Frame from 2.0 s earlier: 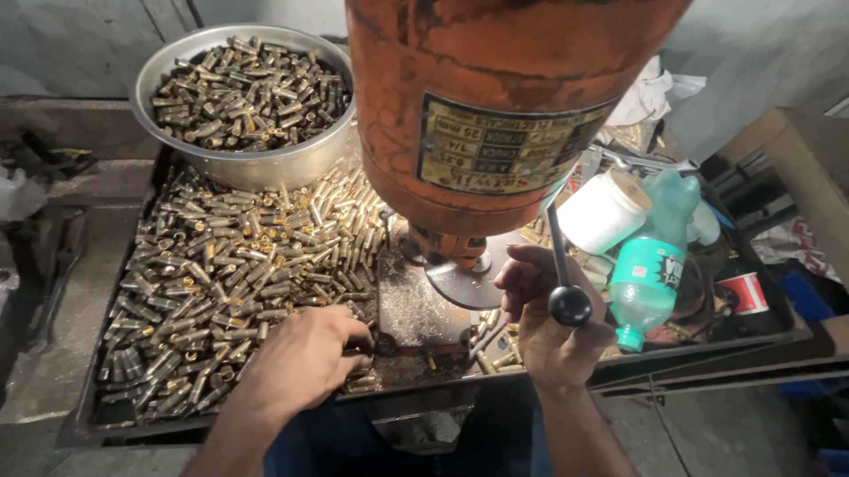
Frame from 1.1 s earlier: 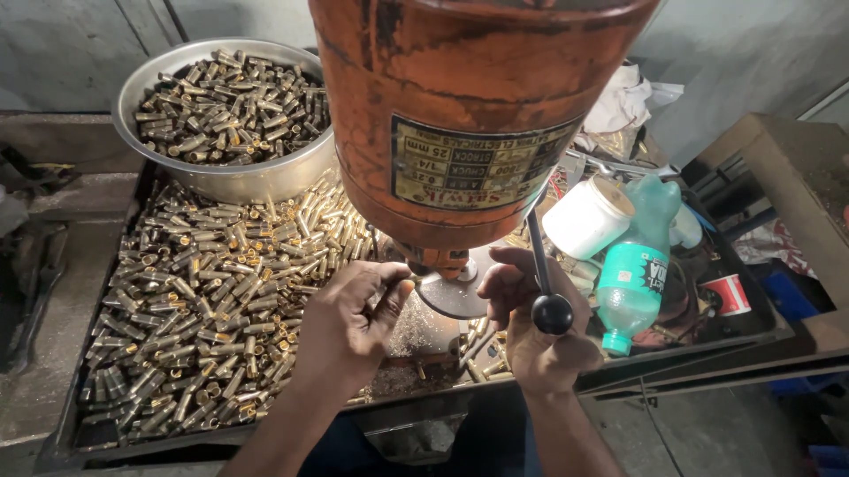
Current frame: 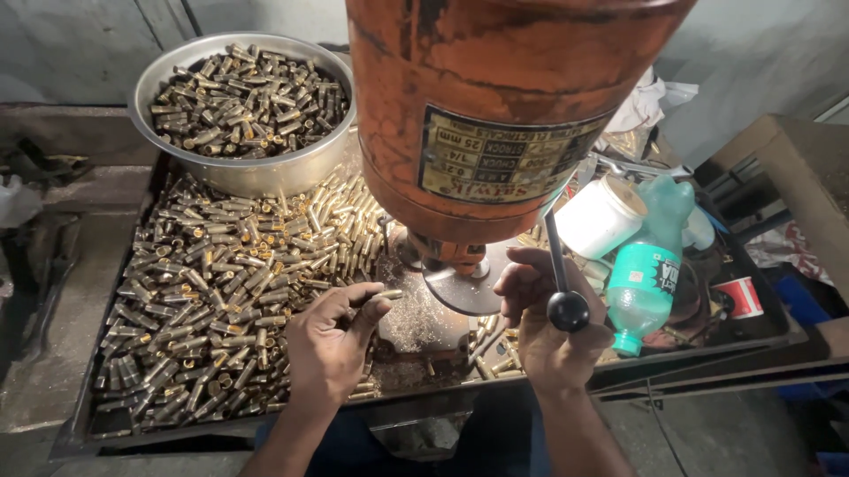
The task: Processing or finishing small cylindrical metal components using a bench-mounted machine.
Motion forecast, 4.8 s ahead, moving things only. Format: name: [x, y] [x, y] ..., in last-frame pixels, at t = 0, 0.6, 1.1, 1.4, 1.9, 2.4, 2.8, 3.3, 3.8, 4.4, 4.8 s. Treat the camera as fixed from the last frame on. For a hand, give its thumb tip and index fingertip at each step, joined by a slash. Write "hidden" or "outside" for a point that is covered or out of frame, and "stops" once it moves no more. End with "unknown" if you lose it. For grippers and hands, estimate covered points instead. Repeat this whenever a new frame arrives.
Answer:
drill press lever with black ball knob: [566, 305] [564, 296] [569, 300] [569, 300] [569, 300] [569, 300] [569, 300] [569, 300] [571, 297] [545, 252] [544, 252]
small brass cylindrical part: [390, 294] [399, 293] [432, 319] [437, 318] [449, 333] [462, 349] [458, 353] [452, 357] hidden hidden hidden
left hand: [385, 301]/[380, 287] [398, 300]/[387, 283] [416, 324]/[420, 284] [417, 321]/[419, 281] [411, 301]/[405, 274] [380, 355]/[377, 337] [361, 352]/[346, 352] [371, 336]/[355, 328] [427, 277]/[422, 262] [433, 282]/[425, 267] [433, 282]/[425, 266]
right hand: [620, 342]/[518, 254] [572, 344]/[532, 281] [442, 335]/[453, 305] [448, 332]/[457, 316] [503, 320]/[518, 314] [465, 348]/[477, 343] [462, 352]/[473, 346] [457, 363]/[469, 348] [667, 302]/[540, 250] [534, 269]/[534, 216] [534, 270]/[535, 215]

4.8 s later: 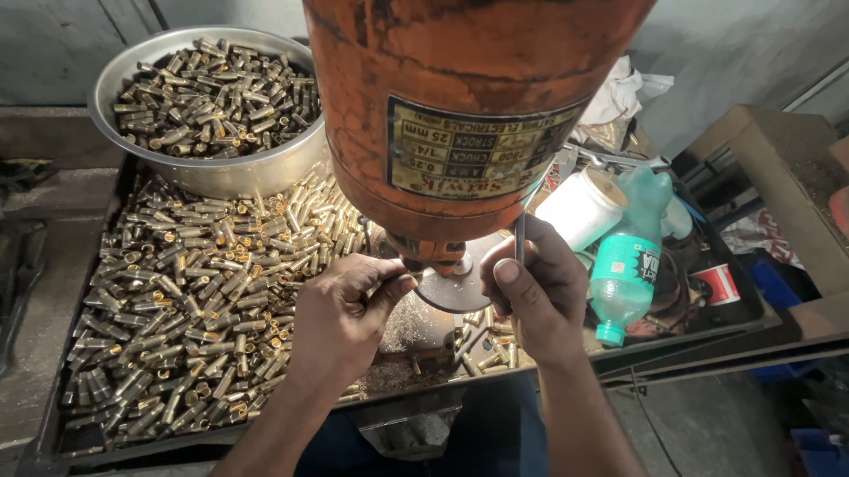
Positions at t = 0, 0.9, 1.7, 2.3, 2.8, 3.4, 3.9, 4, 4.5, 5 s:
drill press lever with black ball knob: [520, 246] [545, 292] [549, 289] [543, 293] [518, 256] [539, 295] [542, 292] stops
small brass cylindrical part: hidden hidden hidden hidden hidden hidden hidden hidden [317, 320] [381, 270]
left hand: [409, 281]/[401, 266] [340, 310]/[345, 302] [376, 332]/[369, 303] [407, 278]/[399, 259] [410, 277]/[399, 262] [405, 278]/[402, 261] [335, 276]/[337, 273] [335, 296]/[333, 285] [322, 328]/[307, 322] [379, 283]/[380, 263]
right hand: [509, 265]/[508, 209] [618, 308]/[486, 251] [629, 312]/[483, 260] [611, 310]/[473, 257] [505, 275]/[490, 224] [561, 304]/[493, 233] [594, 317]/[482, 241] [586, 313]/[481, 242] [592, 312]/[486, 239] [597, 314]/[483, 238]

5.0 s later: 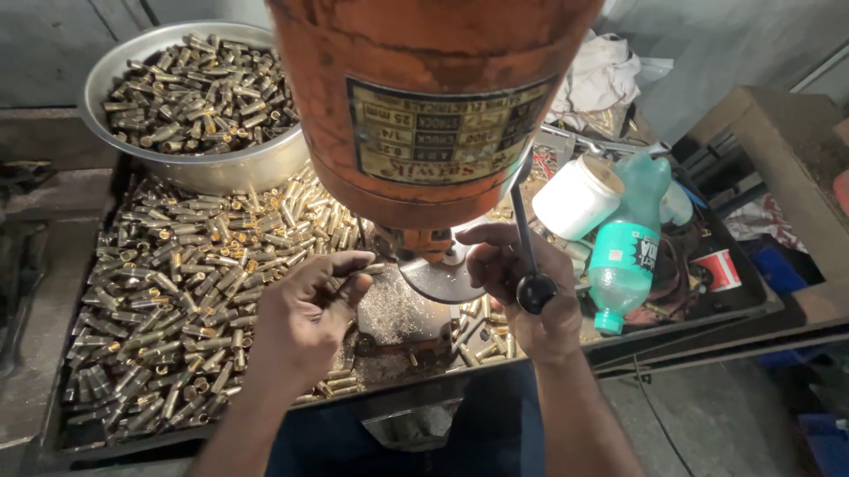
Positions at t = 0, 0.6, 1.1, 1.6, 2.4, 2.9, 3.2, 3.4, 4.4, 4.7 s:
drill press lever with black ball knob: [535, 286] [511, 257] [505, 251] [534, 287] stops
small brass cylindrical part: [371, 269] [402, 268] [400, 269] [395, 267] hidden hidden hidden hidden hidden hidden
left hand: [369, 283]/[370, 262] [396, 276]/[390, 262] [394, 278]/[388, 265] [388, 277]/[385, 264] [316, 339]/[300, 313] [302, 342]/[304, 324] [273, 342]/[299, 330] [272, 339]/[308, 330] [318, 350]/[318, 354] [344, 317]/[348, 292]
right hand: [583, 311]/[473, 234] [511, 284]/[485, 218] [497, 280]/[478, 222] [569, 303]/[482, 226] [583, 312]/[476, 236] [592, 331]/[477, 256] [529, 334]/[555, 258] [500, 338]/[577, 268] [468, 338]/[566, 270] [468, 339]/[564, 272]

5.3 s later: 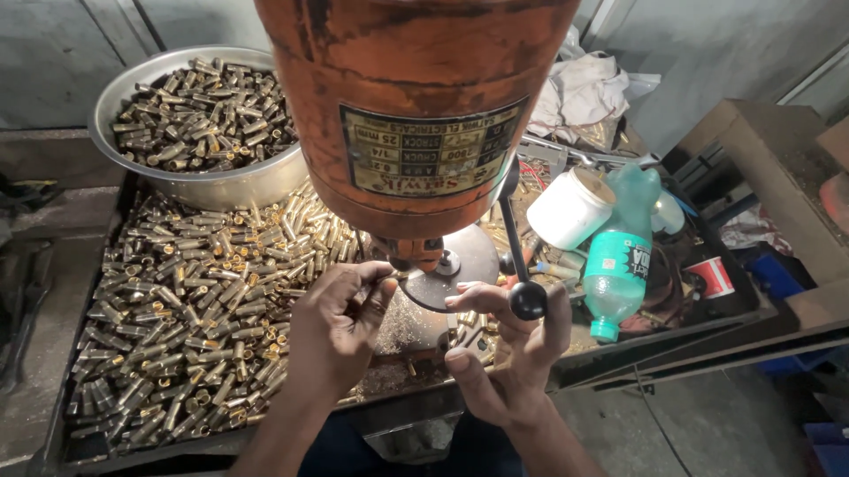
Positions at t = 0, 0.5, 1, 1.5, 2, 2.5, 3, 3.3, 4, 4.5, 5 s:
drill press lever with black ball knob: [527, 294] [509, 291] [526, 293] [524, 294] [522, 297] [528, 295] [526, 295] [521, 297] [492, 280] [491, 274] [521, 291]
left hand: [392, 287]/[388, 274] [393, 285]/[388, 270] [391, 286]/[390, 267] [268, 283]/[279, 288] [299, 334]/[305, 339] [311, 333]/[303, 336] [356, 305]/[359, 295] [386, 288]/[384, 275] [390, 285]/[383, 272] [391, 284]/[384, 271] [385, 278]/[380, 265]
right hand: [458, 347]/[559, 284] [468, 336]/[537, 300] [448, 334]/[559, 300] [569, 352]/[520, 247] [567, 307]/[483, 264] [575, 315]/[485, 254] [571, 313]/[478, 255] [574, 312]/[482, 252] [503, 284]/[498, 240] [492, 279]/[495, 241] [540, 345]/[495, 247]

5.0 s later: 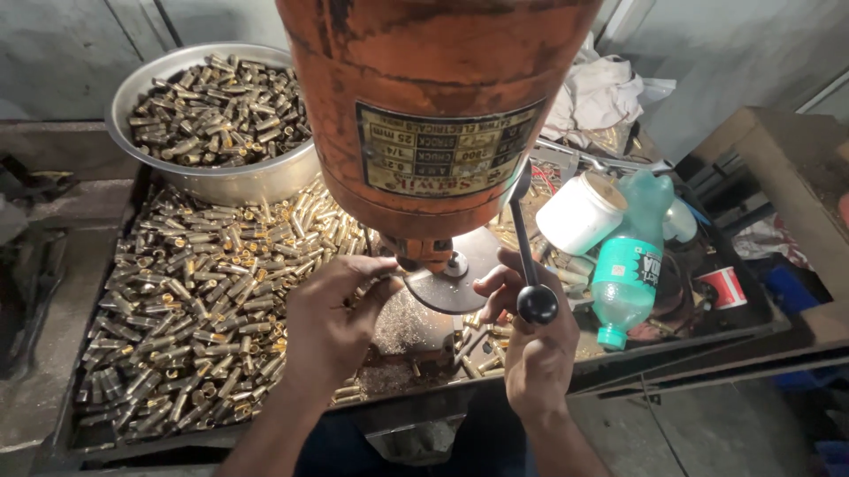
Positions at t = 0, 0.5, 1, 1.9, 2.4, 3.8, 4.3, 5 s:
drill press lever with black ball knob: [535, 298] [535, 302] [540, 302] [535, 304] [536, 302] [506, 282] [500, 279] [534, 303]
left hand: [399, 280]/[394, 267] [278, 122]/[269, 103] [293, 184]/[268, 146] [304, 271]/[303, 267] [309, 248]/[310, 252] [404, 289]/[397, 276] [403, 290]/[398, 278] [348, 307]/[344, 294]
right hand: [553, 352]/[508, 254] [550, 343]/[506, 268] [547, 344]/[508, 273] [530, 355]/[479, 278] [533, 345]/[483, 277] [515, 291]/[516, 237] [503, 282]/[506, 237] [559, 332]/[507, 249]

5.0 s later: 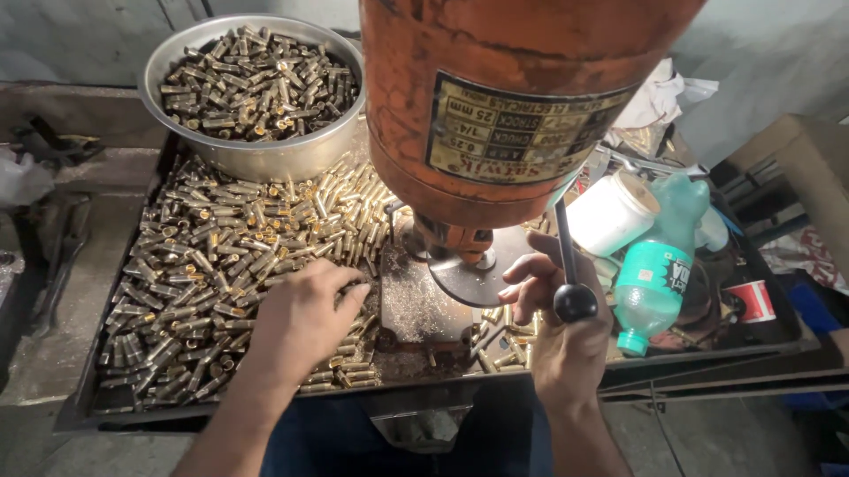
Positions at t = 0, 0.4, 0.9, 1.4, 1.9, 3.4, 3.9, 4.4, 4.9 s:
drill press lever with black ball knob: [574, 297] [572, 298] [574, 300] [574, 298] [549, 288] [576, 298] stops
left hand: [369, 286]/[365, 272] [358, 283]/[363, 292] [391, 272]/[395, 263] [424, 268]/[417, 253] [432, 269]/[423, 256] [359, 257]/[358, 252] [346, 264]/[349, 263] [364, 266]/[349, 266] [412, 270]/[413, 257]
right hand: [607, 329]/[544, 238] [602, 333]/[541, 239] [620, 320]/[538, 241] [635, 339]/[538, 238] [562, 292]/[537, 239] [594, 299]/[543, 237] [583, 303]/[538, 243] [590, 304]/[536, 245] [632, 343]/[538, 240]

